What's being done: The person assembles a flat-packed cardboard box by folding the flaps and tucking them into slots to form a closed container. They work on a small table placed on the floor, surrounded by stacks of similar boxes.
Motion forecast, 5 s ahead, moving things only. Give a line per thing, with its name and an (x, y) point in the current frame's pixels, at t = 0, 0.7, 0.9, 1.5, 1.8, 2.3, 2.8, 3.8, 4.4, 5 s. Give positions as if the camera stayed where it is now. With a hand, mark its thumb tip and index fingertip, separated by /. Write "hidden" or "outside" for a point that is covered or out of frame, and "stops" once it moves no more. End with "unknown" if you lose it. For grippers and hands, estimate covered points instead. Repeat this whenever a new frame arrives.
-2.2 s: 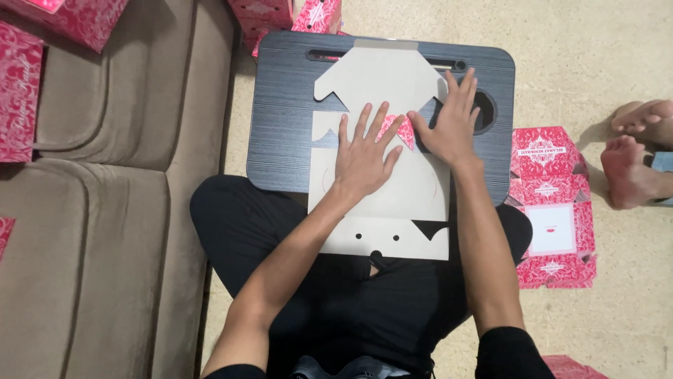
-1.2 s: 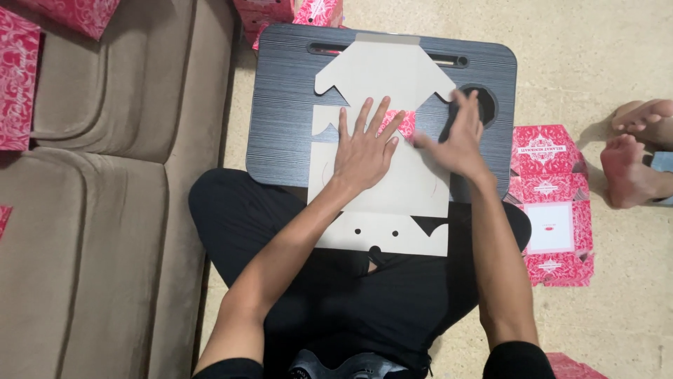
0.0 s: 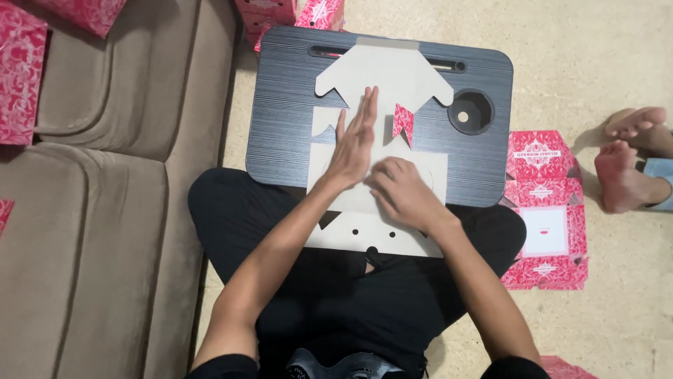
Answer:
left hand: (366, 122)/(378, 86) (376, 120)/(380, 102) (327, 124)/(316, 105) (356, 129)/(370, 122) (358, 119)/(367, 114) (363, 140)/(366, 120) (366, 123)/(349, 68) (367, 124)/(360, 88) (365, 146)/(361, 94) (355, 124)/(347, 80)
right hand: (369, 192)/(371, 188) (370, 152)/(384, 122) (372, 151)/(385, 122) (370, 153)/(398, 111) (370, 154)/(383, 122) stops

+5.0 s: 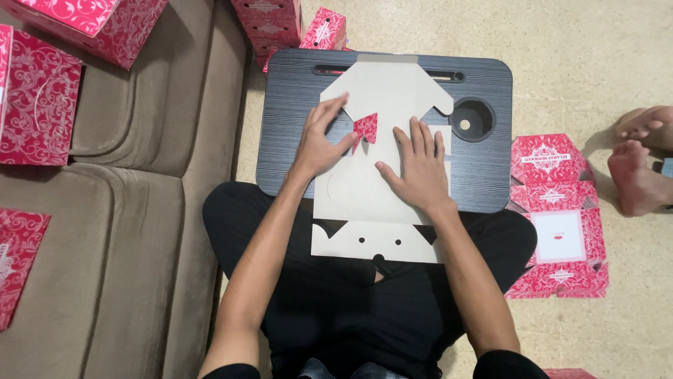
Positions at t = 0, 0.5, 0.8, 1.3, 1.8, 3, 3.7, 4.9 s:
left hand: (357, 134)/(347, 94) (374, 153)/(370, 118) (346, 129)/(340, 103) (397, 207)/(405, 169) (404, 209)/(409, 182) (390, 187)/(399, 165) stops
right hand: (375, 163)/(395, 130) (376, 163)/(395, 130) (375, 162)/(396, 130) (409, 146)/(406, 124) (432, 184)/(449, 178) (412, 155)/(419, 142) (402, 182)/(429, 136) (403, 190)/(430, 138)

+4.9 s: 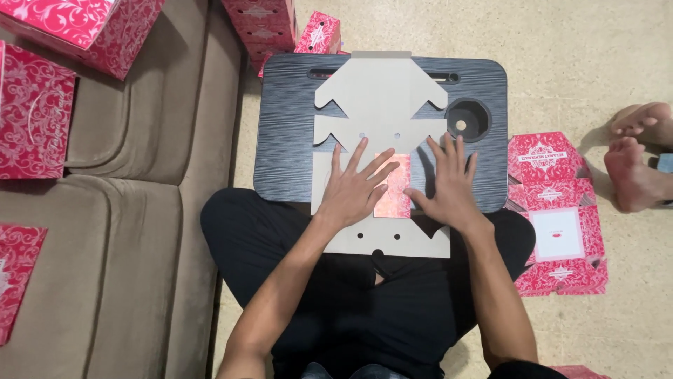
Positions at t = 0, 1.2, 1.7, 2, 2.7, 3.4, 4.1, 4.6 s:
left hand: (386, 186)/(398, 163) (380, 179)/(391, 162) (327, 175)/(311, 173) (324, 206)/(310, 214) (365, 195)/(373, 191) (366, 178)/(363, 166) (360, 205)/(362, 164) (361, 180)/(362, 166)
right hand: (402, 192)/(428, 140) (379, 192)/(392, 169) (376, 183)/(393, 155) (378, 184)/(395, 157) (375, 194)/(392, 150) (374, 195)/(381, 160) stops

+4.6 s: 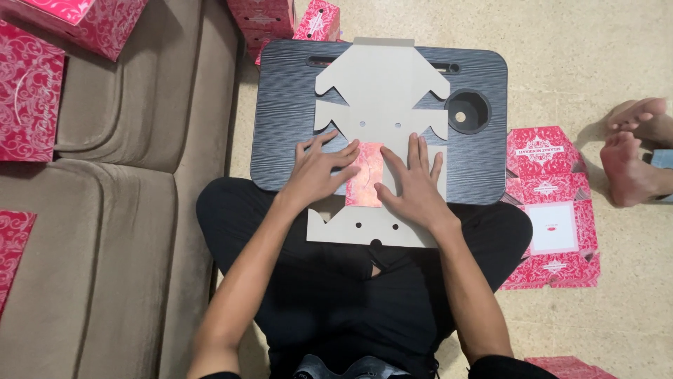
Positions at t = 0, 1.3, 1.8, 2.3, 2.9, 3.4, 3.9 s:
flat die-cut cardboard box blank, grey inside and pink outside: (380, 143) (377, 131) (378, 131) (377, 123) stops
left hand: (359, 171)/(360, 157) (385, 215)/(394, 186) (352, 249)/(357, 184) (356, 168)/(365, 140) (347, 172)/(355, 161) (352, 180)/(356, 161) (353, 178)/(359, 163)
right hand: (371, 185)/(380, 149) (387, 157)/(390, 134) (387, 157)/(390, 136) (449, 138)/(424, 135) (396, 177)/(395, 157) (341, 192)/(351, 121) (356, 192)/(389, 122)

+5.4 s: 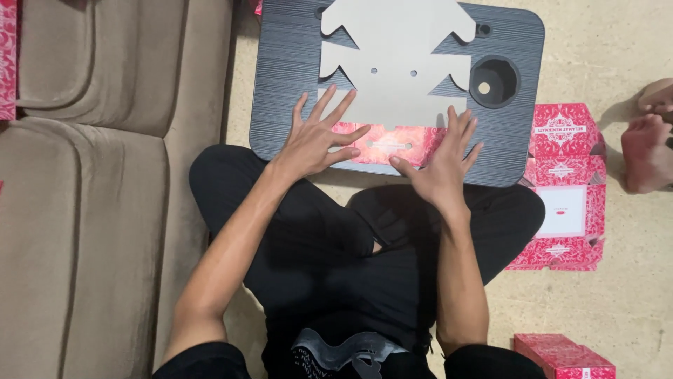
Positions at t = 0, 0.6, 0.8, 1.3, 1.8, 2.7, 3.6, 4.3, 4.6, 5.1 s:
flat die-cut cardboard box blank, grey inside and pink outside: (393, 85) (393, 85) (396, 87) (432, 103) (434, 101) (439, 107) stops
left hand: (362, 156)/(369, 136) (362, 157)/(365, 127) (359, 159)/(361, 118) (334, 92)/(332, 105) (316, 122)/(343, 105) (335, 143)/(332, 133) (337, 133)/(334, 113) (341, 130)/(331, 112) (337, 129)/(330, 111) (331, 131)/(328, 112)
right hand: (390, 165)/(451, 109) (421, 161)/(446, 121) (439, 152)/(461, 121) (379, 207)/(380, 177) (365, 150)/(372, 115) (379, 127)/(361, 109) (338, 136)/(362, 102) (345, 125)/(369, 95) (339, 132)/(372, 89) (353, 135)/(375, 95)

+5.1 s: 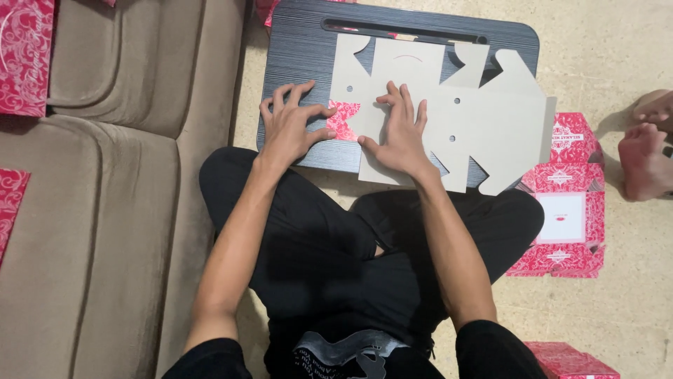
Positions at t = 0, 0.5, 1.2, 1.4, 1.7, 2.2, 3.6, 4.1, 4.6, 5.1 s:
left hand: (336, 135)/(332, 117) (357, 52)/(343, 41) (354, 102)/(352, 73) (354, 101)/(345, 70) (352, 100)/(349, 77) (347, 97)/(343, 67) (347, 103)/(344, 76) (344, 102)/(339, 69) (346, 106)/(314, 74) (357, 116)/(351, 79)
right hand: (357, 139)/(378, 101) (346, 140)/(376, 97) (347, 136)/(373, 96) (363, 117)/(372, 97) (363, 68)/(391, 48) (359, 72)/(399, 33) (353, 63)/(401, 30) (369, 76)/(395, 33) (445, 67)/(452, 46) (443, 198)/(448, 157)

